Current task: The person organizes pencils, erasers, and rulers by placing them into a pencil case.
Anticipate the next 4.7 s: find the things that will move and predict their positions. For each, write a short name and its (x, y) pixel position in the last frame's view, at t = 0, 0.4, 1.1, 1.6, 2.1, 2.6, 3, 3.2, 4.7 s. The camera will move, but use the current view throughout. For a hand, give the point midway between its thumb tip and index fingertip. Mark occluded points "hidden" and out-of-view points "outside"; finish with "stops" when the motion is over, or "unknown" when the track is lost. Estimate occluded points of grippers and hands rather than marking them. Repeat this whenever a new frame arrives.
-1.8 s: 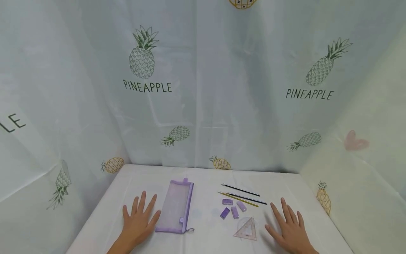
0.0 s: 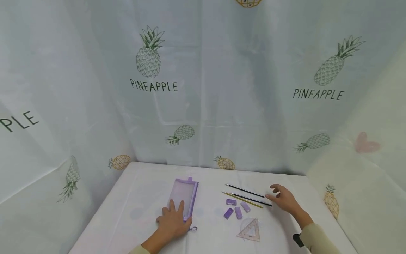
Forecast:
black pencil: (246, 191) (246, 191) (244, 190) (248, 190) (256, 188) (258, 187) (250, 188) (239, 189) (196, 202)
left hand: (187, 213) (187, 214) (186, 213) (185, 210) (184, 209) (183, 210) (184, 209) (183, 208) (181, 206)
right hand: (271, 195) (268, 197) (261, 199) (265, 200) (272, 201) (270, 203) (258, 204) (247, 207) (201, 217)

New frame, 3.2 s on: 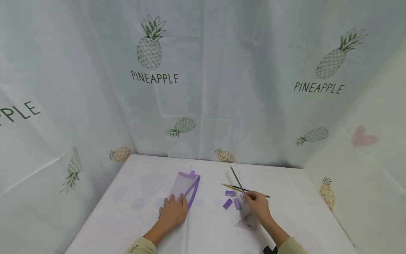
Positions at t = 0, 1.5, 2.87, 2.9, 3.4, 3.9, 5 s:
black pencil: (239, 181) (197, 193) (179, 192) (179, 192) (176, 190) stops
right hand: (246, 198) (201, 208) (182, 207) (182, 208) (188, 206) (192, 207) (196, 216)

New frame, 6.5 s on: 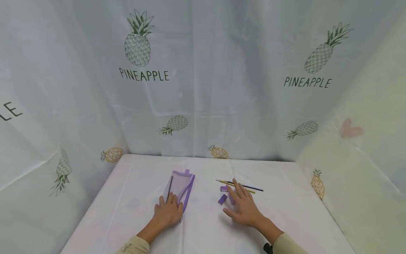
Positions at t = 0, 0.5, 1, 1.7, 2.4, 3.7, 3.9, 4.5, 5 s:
dark blue pencil: (245, 186) (245, 186) (245, 186) (245, 186) (244, 185) (239, 179) (232, 180) (211, 190) (199, 195)
right hand: (227, 199) (245, 189) (255, 186) (261, 192) (260, 195) (250, 191) (243, 194) (219, 204) (204, 207)

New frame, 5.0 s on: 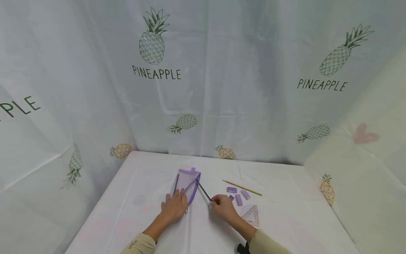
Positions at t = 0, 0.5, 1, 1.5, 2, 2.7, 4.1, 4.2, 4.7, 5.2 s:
dark blue pencil: (207, 195) (199, 191) (189, 188) (185, 188) (181, 188) stops
right hand: (211, 207) (203, 203) (191, 199) (186, 201) (185, 205) (196, 206) (219, 204) (223, 203) (238, 197) (250, 193)

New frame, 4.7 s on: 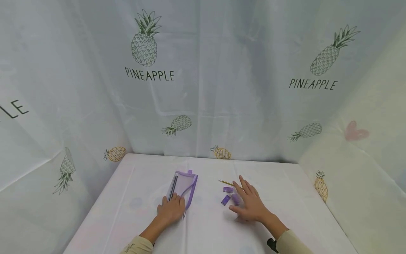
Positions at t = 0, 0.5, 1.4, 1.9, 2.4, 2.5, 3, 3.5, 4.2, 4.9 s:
yellow pencil: (237, 186) (237, 186) (237, 186) (239, 188) (243, 185) (243, 184) (248, 184) (250, 184) (239, 176) (220, 186)
right hand: (233, 197) (246, 192) (253, 191) (253, 194) (255, 197) (255, 196) (259, 196) (262, 197) (249, 192) (231, 202)

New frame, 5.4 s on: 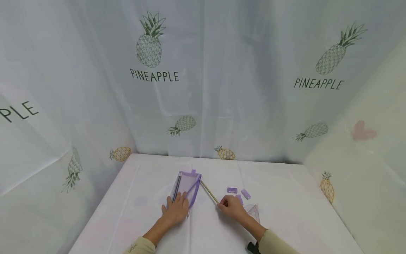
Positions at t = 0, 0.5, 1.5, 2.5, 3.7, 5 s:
yellow pencil: (212, 195) (201, 192) (185, 189) (180, 189) stops
right hand: (220, 210) (206, 205) (186, 204) (195, 204) (197, 213) (237, 196)

